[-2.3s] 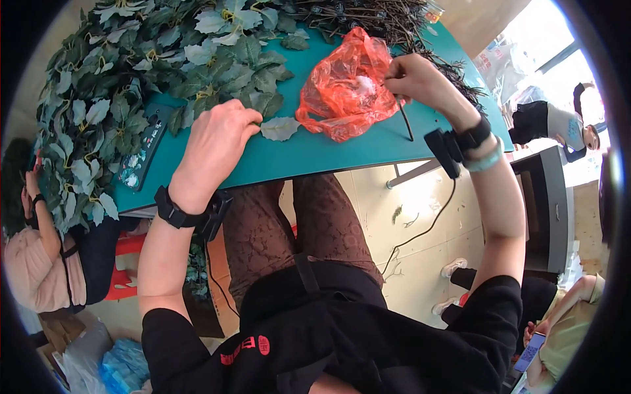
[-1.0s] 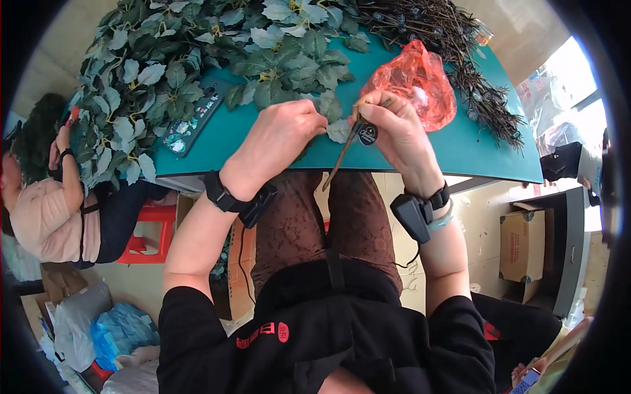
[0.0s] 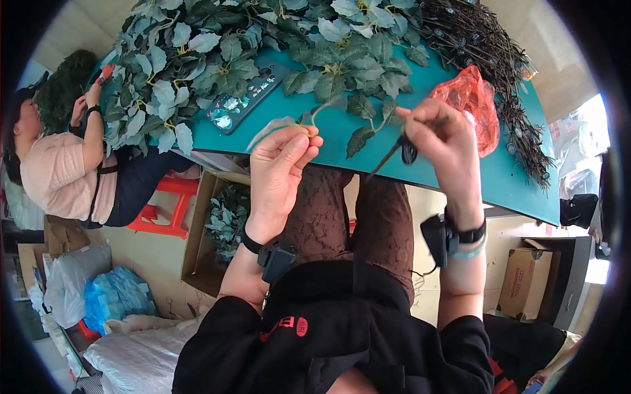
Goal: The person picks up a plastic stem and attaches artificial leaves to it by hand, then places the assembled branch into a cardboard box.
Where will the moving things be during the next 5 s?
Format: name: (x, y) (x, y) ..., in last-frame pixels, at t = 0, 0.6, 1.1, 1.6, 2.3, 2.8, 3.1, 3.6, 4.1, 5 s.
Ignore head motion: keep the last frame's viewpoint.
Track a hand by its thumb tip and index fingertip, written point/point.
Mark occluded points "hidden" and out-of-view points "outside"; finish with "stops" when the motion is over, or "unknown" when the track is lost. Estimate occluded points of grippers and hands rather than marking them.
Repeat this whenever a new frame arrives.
brown plastic stem with round tag: (392, 151) (366, 187) (370, 189) (368, 191) (367, 193) (368, 196) (366, 198) (349, 207) (359, 197) (240, 206)
green artificial leaf sprig: (306, 118) (332, 161) (353, 180) (355, 182) (355, 183) (356, 181) (355, 182) (349, 189) (360, 179) (237, 183)
left hand: (298, 140)/(301, 130) (343, 180)/(338, 162) (337, 185)/(327, 156) (342, 183)/(325, 144) (340, 182)/(339, 155) (338, 183)/(345, 172) (340, 185)/(346, 174) (339, 190)/(344, 181) (350, 188)/(353, 172) (249, 222)/(251, 213)
right hand: (408, 123)/(408, 124) (372, 181)/(374, 179) (363, 188)/(366, 183) (356, 189)/(363, 181) (354, 185)/(363, 182) (354, 186)/(363, 183) (354, 188)/(361, 184) (355, 193)/(363, 191) (364, 187)/(372, 184) (363, 196)/(371, 161)

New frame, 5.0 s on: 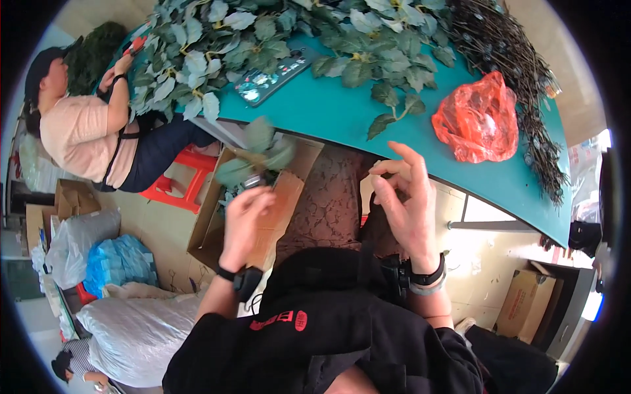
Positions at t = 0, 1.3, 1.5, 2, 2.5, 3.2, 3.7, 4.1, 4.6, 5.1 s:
green artificial leaf sprig: (393, 108) (379, 104) (371, 106) (362, 121) (348, 148) (401, 212) (390, 186) (393, 189) (396, 183) (392, 171)
brown plastic stem with round tag: hidden hidden hidden (542, 121) (567, 118) (441, 192) (431, 204) (432, 206) (434, 195) (508, 161)
left hand: (264, 197)/(267, 189) (369, 120)/(356, 113) (355, 126)/(352, 121) (355, 139)/(357, 130) (356, 152)/(358, 144) (395, 211)/(405, 206) (393, 203)/(398, 207) (392, 205)/(400, 209) (400, 196)/(406, 197) (384, 177)/(387, 172)
right hand: (380, 180)/(391, 146) (550, 115)/(547, 107) (545, 117)/(540, 108) (548, 124)/(545, 116) (577, 130)/(574, 119) (465, 188)/(454, 178) (453, 208)/(454, 172) (449, 210)/(450, 187) (464, 189)/(463, 189) (510, 139)/(514, 143)

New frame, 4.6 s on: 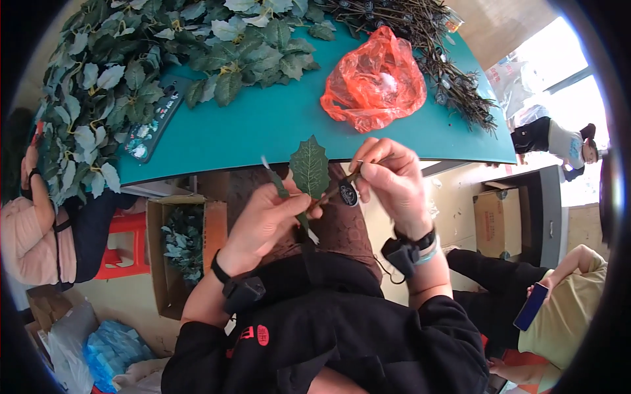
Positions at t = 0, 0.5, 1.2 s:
green artificial leaf sprig: (299, 185) (291, 175) (267, 175)
brown plastic stem with round tag: (342, 183) (420, 111) (417, 107)
left hand: (309, 196)/(315, 194) (286, 183)/(288, 176) (267, 186)/(268, 178)
right hand: (373, 164)/(373, 164) (415, 89)/(421, 92) (405, 83)/(412, 88)

